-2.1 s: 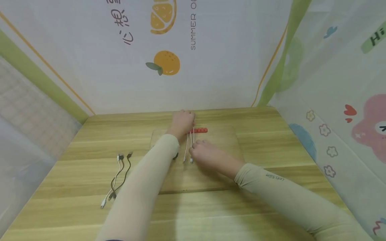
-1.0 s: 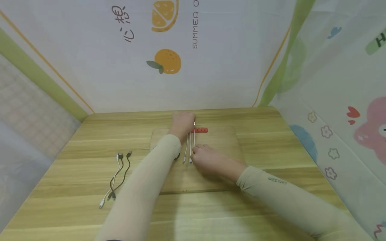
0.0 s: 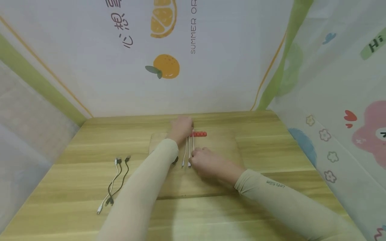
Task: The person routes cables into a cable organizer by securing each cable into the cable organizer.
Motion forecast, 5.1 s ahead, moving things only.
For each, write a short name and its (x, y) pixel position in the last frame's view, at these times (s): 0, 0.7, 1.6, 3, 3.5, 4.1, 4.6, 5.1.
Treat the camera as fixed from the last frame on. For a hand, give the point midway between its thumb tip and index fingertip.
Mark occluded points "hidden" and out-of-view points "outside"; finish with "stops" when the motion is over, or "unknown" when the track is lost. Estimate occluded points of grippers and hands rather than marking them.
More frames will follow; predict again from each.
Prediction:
white USB cable: (112, 185) (112, 185) (112, 185) (112, 185) (116, 177) (117, 172) (120, 168) (122, 166)
black USB cable: (123, 180) (123, 180) (123, 180) (123, 180) (123, 180) (125, 167) (134, 165) (131, 160)
left hand: (189, 130) (185, 125) (147, 131) (120, 161) (121, 153) (116, 151) (113, 152) (111, 148)
right hand: (193, 165) (191, 165) (175, 164) (135, 195) (118, 193) (109, 193) (116, 193) (118, 197)

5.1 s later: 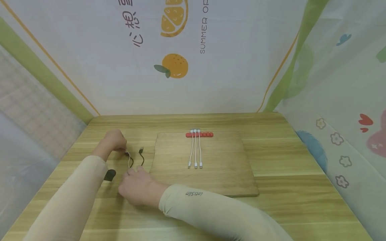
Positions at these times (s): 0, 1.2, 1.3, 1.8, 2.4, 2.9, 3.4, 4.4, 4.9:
white USB cable: (129, 165) (130, 155) (130, 155) (132, 150) (134, 147) (130, 143) (137, 140) (164, 133) (183, 131)
left hand: (118, 147) (122, 137) (121, 135) (122, 126) (125, 127) (123, 123) (129, 121) (157, 112) (177, 111)
right hand: (124, 196) (125, 185) (124, 184) (128, 183) (130, 181) (130, 179) (138, 174) (163, 161) (181, 160)

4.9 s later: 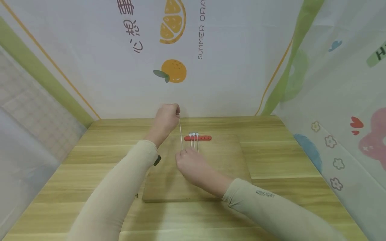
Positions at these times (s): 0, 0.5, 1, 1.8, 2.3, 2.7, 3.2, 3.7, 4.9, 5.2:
white USB cable: (181, 134) (198, 140) (202, 144) (202, 147) stops
left hand: (175, 115) (193, 121) (194, 130) (197, 133) (195, 132) (196, 132) (196, 130) (198, 131) (197, 129) (193, 127)
right hand: (180, 162) (193, 167) (202, 170) (204, 174) (204, 174) (204, 171) (204, 171) (204, 170) (201, 169) (199, 166)

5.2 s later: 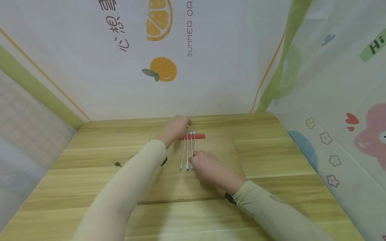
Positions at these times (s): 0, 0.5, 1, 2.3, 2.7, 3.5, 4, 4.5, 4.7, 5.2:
left hand: (186, 127) (177, 127) (162, 127) (129, 157) (128, 165) (128, 163) (129, 162) (126, 160) (125, 159) (123, 158)
right hand: (191, 168) (185, 168) (177, 170) (119, 209) (117, 213) (113, 211) stops

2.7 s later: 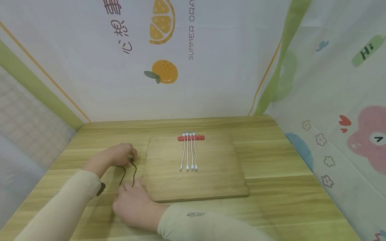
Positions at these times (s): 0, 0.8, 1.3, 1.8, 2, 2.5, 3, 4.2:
black USB cable: (134, 178) (136, 175) (135, 175) (132, 176) (131, 175) (129, 173) (130, 170) (136, 154)
left hand: (129, 165) (129, 163) (130, 162) (127, 160) (126, 159) (124, 157) (124, 154) (127, 140)
right hand: (118, 212) (114, 210) (114, 211) (115, 212) (115, 211) (116, 209) (121, 206) (141, 186)

